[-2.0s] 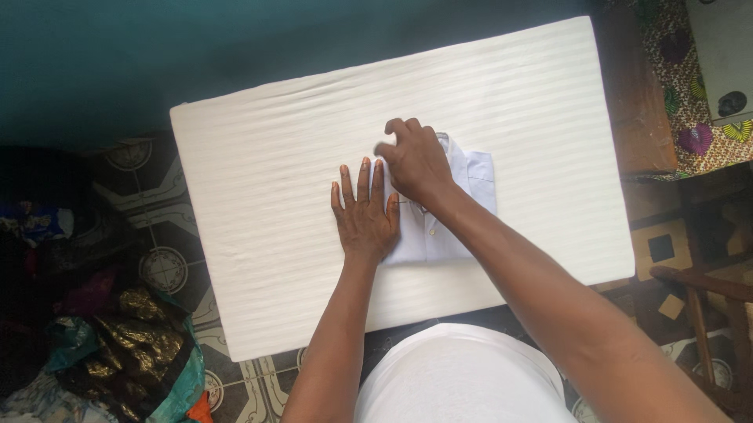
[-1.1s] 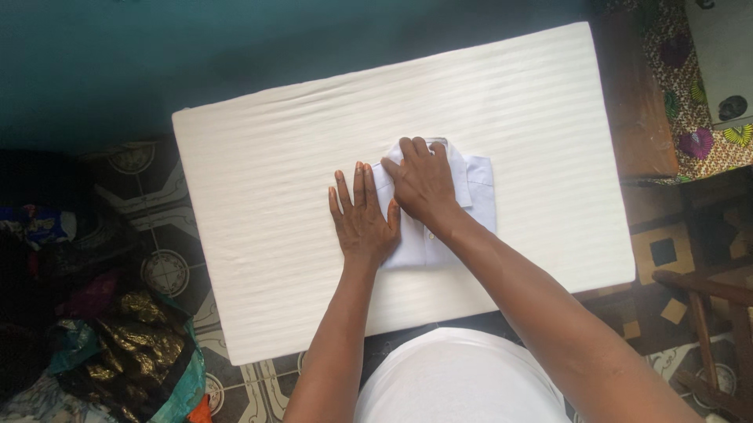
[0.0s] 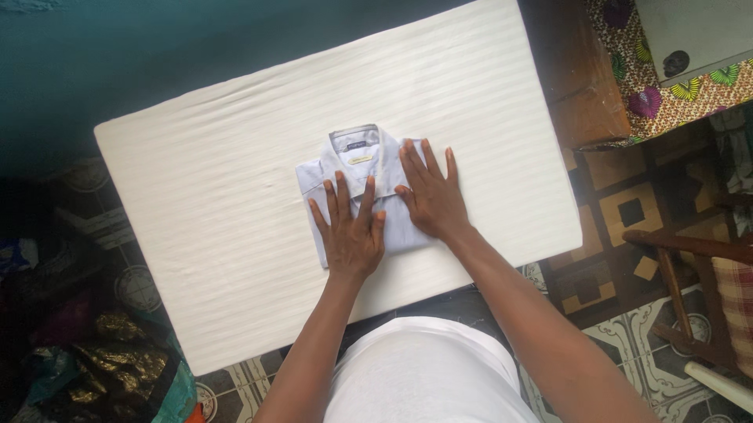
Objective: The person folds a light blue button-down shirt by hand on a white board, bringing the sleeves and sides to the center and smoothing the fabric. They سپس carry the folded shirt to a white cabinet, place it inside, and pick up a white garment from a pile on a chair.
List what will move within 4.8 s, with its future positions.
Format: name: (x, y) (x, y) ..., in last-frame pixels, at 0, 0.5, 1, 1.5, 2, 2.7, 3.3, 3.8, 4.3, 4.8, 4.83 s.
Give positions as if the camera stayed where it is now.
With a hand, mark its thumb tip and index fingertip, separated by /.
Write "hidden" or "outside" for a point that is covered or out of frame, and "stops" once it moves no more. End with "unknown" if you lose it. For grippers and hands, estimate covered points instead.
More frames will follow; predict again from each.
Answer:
left hand: (382, 213)/(371, 180) (378, 210)/(368, 176) (364, 215)/(332, 181) (340, 199)/(336, 178) (346, 167)/(351, 147) (345, 179)/(356, 151) (340, 194)/(322, 164) (359, 224)/(319, 196) (332, 210)/(324, 208) (326, 209)/(328, 202) (326, 209)/(328, 203)
right hand: (397, 187)/(403, 150) (396, 188)/(414, 139) (388, 219)/(404, 173) (398, 184)/(395, 166) (382, 161)/(371, 152) (384, 166)/(372, 148) (403, 176)/(412, 143) (435, 202)/(463, 174) (415, 198)/(426, 193) (415, 199)/(413, 180) (417, 198)/(413, 180)

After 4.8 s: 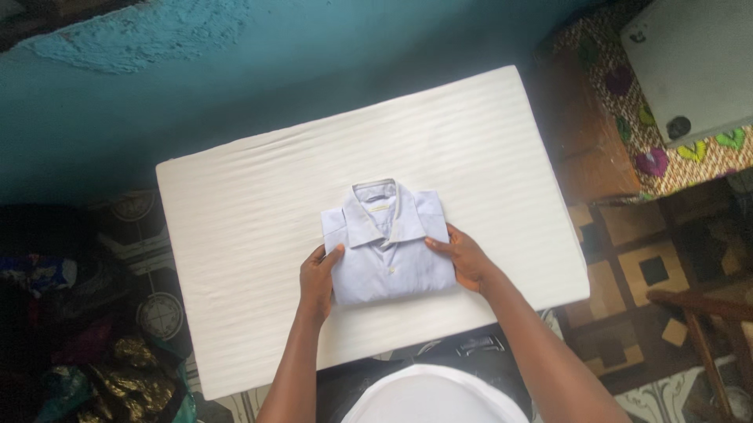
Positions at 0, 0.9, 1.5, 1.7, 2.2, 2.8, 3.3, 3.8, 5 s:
light blue button-down shirt: (387, 247) (391, 249) (443, 317) (460, 332) (515, 352) (724, 320) outside outside outside
left hand: (341, 247)/(343, 241) (342, 241)/(336, 234) (370, 330)/(407, 301) (401, 356)/(428, 325) (461, 386)/(499, 355) (723, 334)/(743, 315) outside outside outside
right hand: (424, 241)/(422, 224) (422, 244)/(425, 225) (589, 266)/(469, 277) (567, 308)/(497, 298) (630, 380)/(587, 322) outside outside outside outside

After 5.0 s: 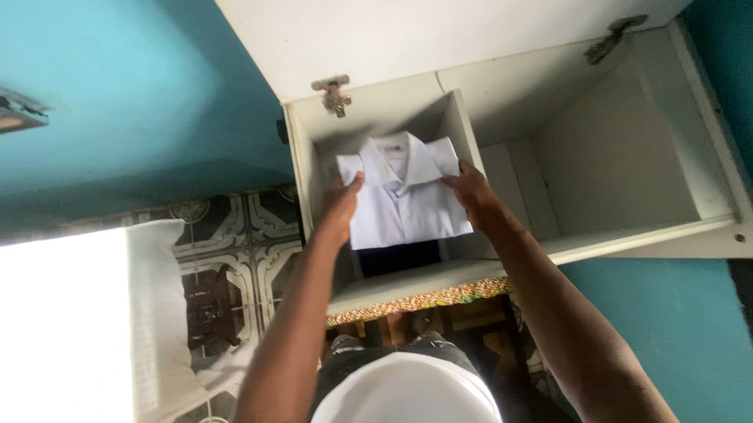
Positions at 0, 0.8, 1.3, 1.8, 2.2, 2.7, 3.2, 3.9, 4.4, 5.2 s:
left hand: (361, 176)/(357, 183) (349, 160)/(328, 167) (343, 177)/(343, 175) (296, 242)/(341, 214) (303, 266)/(355, 237) (328, 317)/(383, 314) outside outside outside outside
right hand: (441, 173)/(445, 164) (443, 165)/(448, 152) (451, 171)/(449, 166) (520, 212)/(467, 206) (551, 264)/(489, 244) outside/(495, 412) outside outside outside outside

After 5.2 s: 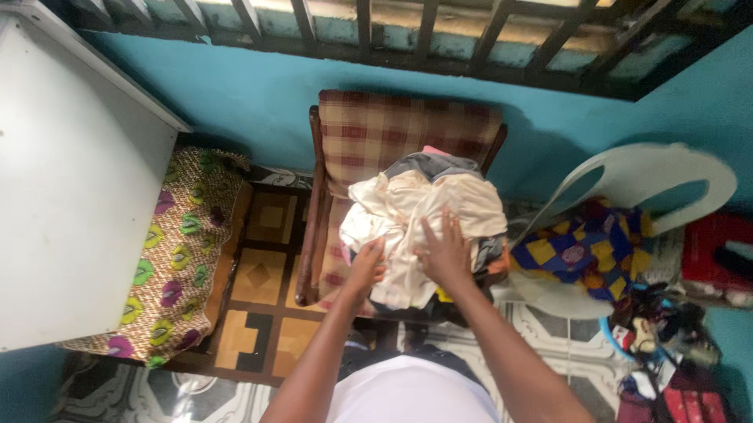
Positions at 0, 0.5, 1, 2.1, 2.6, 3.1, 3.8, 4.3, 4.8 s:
white garment with reddish print: (418, 223) (419, 225) (424, 215) (431, 205) (433, 208) (570, 177) (404, 204) (419, 222) (433, 223)
left hand: (381, 244)/(385, 242) (399, 252)/(382, 241) (413, 250)/(411, 207) (395, 181)/(391, 169) (400, 209)/(388, 168) (385, 205)/(387, 196) (349, 166)/(377, 157) (390, 212)/(396, 192) (426, 200)/(420, 181)
right hand: (416, 253)/(422, 216) (441, 230)/(449, 227) (413, 251)/(413, 229) (433, 216)/(471, 143) (468, 217)/(477, 206) (640, 177)/(631, 156) (506, 247)/(517, 240) (473, 215)/(471, 205) (529, 202)/(482, 194)

